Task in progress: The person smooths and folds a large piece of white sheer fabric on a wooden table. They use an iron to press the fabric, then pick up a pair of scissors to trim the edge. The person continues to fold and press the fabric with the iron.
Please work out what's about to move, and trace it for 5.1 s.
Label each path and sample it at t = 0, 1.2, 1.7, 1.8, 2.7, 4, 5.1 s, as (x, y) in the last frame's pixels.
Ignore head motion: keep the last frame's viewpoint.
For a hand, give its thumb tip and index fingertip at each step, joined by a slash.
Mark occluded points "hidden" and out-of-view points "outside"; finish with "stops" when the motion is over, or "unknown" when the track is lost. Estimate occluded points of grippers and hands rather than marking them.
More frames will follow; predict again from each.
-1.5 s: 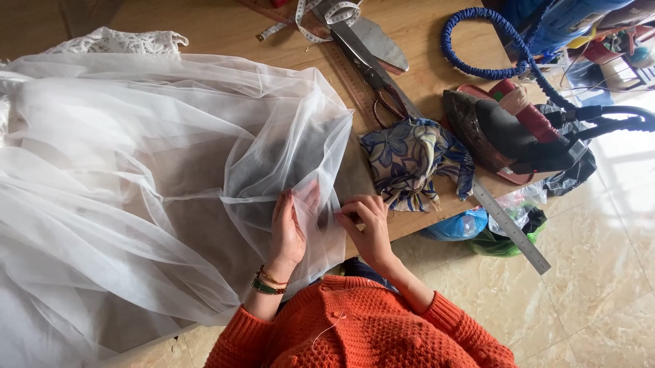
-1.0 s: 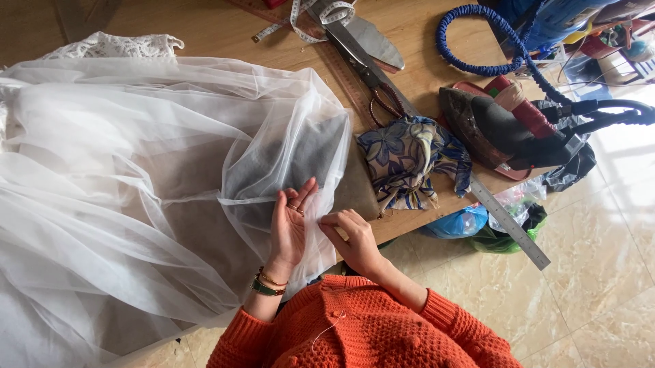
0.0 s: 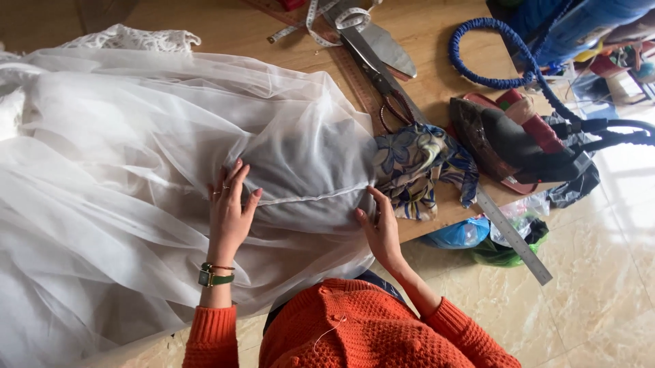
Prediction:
white sheer tulle dress: (164, 189) (110, 209) (103, 213) (101, 213) (31, 259) (106, 260) (102, 270)
left hand: (261, 190)/(248, 167) (283, 165)/(276, 164) (288, 174)/(250, 145) (316, 217)/(264, 184) (110, 290)/(144, 249) outside outside
right hand: (356, 210)/(371, 186) (246, 253)/(250, 242) (327, 149)/(334, 117) (329, 136)/(326, 100) (120, 73)/(101, 82) (251, 304)/(227, 296) (249, 300)/(223, 294)

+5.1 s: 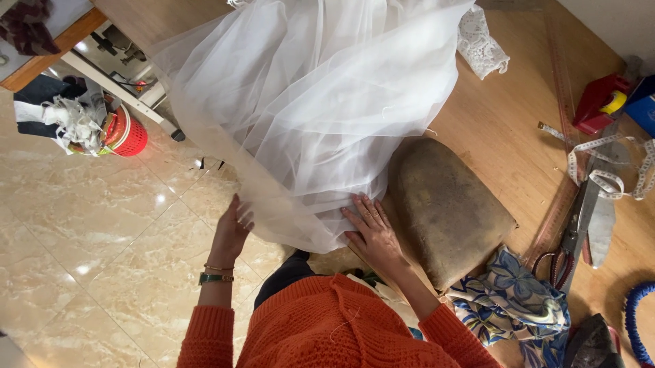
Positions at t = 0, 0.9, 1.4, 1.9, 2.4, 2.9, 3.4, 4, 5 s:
white sheer tulle dress: (312, 107) (314, 106) (313, 106) (313, 105) (314, 105) (310, 106) (307, 98) (305, 84) (335, 84)
left hand: (236, 196)/(245, 197) (235, 188)/(250, 174) (245, 189)/(251, 179) (241, 188)/(243, 185) (225, 187)/(232, 187) (215, 191)/(221, 190) (191, 183)/(199, 181) (157, 159)/(164, 159) (265, 144)/(266, 149)
right hand: (343, 232)/(340, 209) (344, 231)/(346, 208) (344, 230)/(346, 208) (344, 231)/(346, 208) (347, 229)/(349, 207) (350, 230)/(352, 213) (361, 166)/(355, 155) (354, 146)/(350, 137) (531, 119)/(535, 118)

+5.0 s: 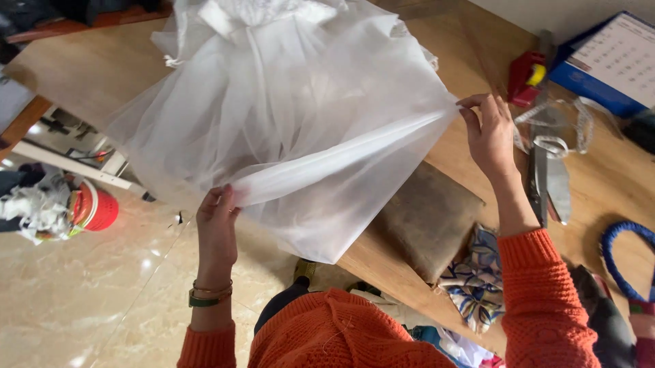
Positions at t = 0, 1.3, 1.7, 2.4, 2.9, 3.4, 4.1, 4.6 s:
white sheer tulle dress: (281, 118) (278, 123) (278, 116) (289, 101) (305, 100) (307, 94) (319, 98) (352, 106)
brown padded pressing cushion: (425, 218) (419, 219) (421, 219) (414, 216) (423, 203) stops
left hand: (230, 187)/(233, 192) (319, 271)/(305, 274) (311, 268)/(315, 265) (352, 266)/(333, 274) (408, 203)/(416, 208) (405, 212)/(407, 211) (451, 211)/(436, 193) (460, 253)/(460, 242)
right hand: (463, 108)/(466, 106) (445, 197)/(446, 189) (441, 215)/(443, 201) (430, 239)/(440, 224) (395, 253)/(422, 242) (391, 238)/(424, 250) (438, 262)/(434, 253) (455, 265)/(452, 256)

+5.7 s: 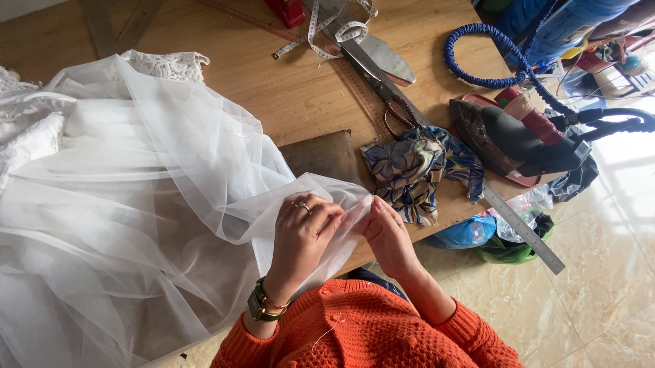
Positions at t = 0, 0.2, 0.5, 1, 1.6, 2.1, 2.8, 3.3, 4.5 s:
white sheer tulle dress: (138, 199) (140, 198) (138, 199) (137, 201) (141, 204) (137, 207) (140, 212) stops
left hand: (343, 213)/(341, 214) (353, 218)/(351, 220) (346, 216)/(348, 216) (337, 207)/(339, 173) (315, 192)/(317, 196) (326, 219)/(318, 217) (343, 216)/(336, 225) (347, 216)/(344, 221) (345, 215)/(340, 216)
right hand: (377, 202)/(362, 201) (368, 205)/(355, 201) (363, 208)/(354, 211) (370, 206)/(359, 216) (368, 207)/(367, 211) (371, 202)/(366, 208) (375, 190)/(373, 207) (379, 189)/(379, 209) (371, 201)/(366, 210)

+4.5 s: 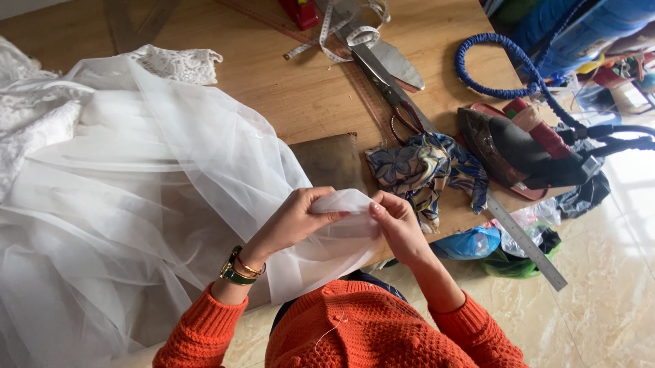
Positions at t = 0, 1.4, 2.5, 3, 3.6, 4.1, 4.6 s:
white sheer tulle dress: (148, 199) (80, 171) outside (99, 149) (121, 183) (142, 186) (141, 189)
left hand: (347, 214)/(343, 215) (57, 193)/(27, 162) outside (23, 355)/(9, 339) (233, 316)/(215, 306) (307, 291)/(307, 296) (312, 221)/(297, 198)
right hand: (374, 203)/(369, 211) outside outside (333, 144)/(324, 140) (328, 210)/(328, 184) (353, 235)/(353, 230) (360, 183)/(367, 178)

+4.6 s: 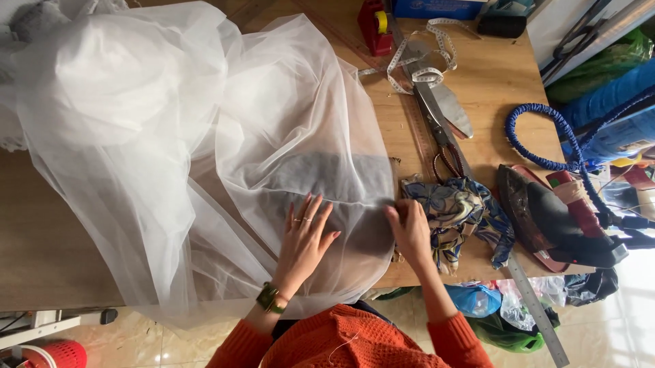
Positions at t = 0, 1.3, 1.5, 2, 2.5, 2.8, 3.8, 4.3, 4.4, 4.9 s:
white sheer tulle dress: (194, 158) (193, 159) (191, 161) (195, 160) (202, 158) (207, 156) (209, 158) (188, 156) (179, 155) (181, 152)
left hand: (338, 233)/(331, 207) (362, 253)/(363, 222) (358, 258)/(361, 228) (358, 258)/(361, 227) (376, 245)/(370, 210) (378, 244)/(375, 210) (364, 242)/(361, 244) (267, 198)/(274, 199) (280, 204)/(284, 195) (246, 293)/(242, 280)
right hand: (391, 211)/(398, 208) (356, 197)/(342, 186) (345, 188)/(331, 175) (383, 167)/(382, 145) (395, 226)/(402, 208) (394, 216)/(397, 214) (399, 202)/(399, 191) (336, 191)/(335, 185) (314, 191)/(321, 182) (352, 135)/(348, 135)

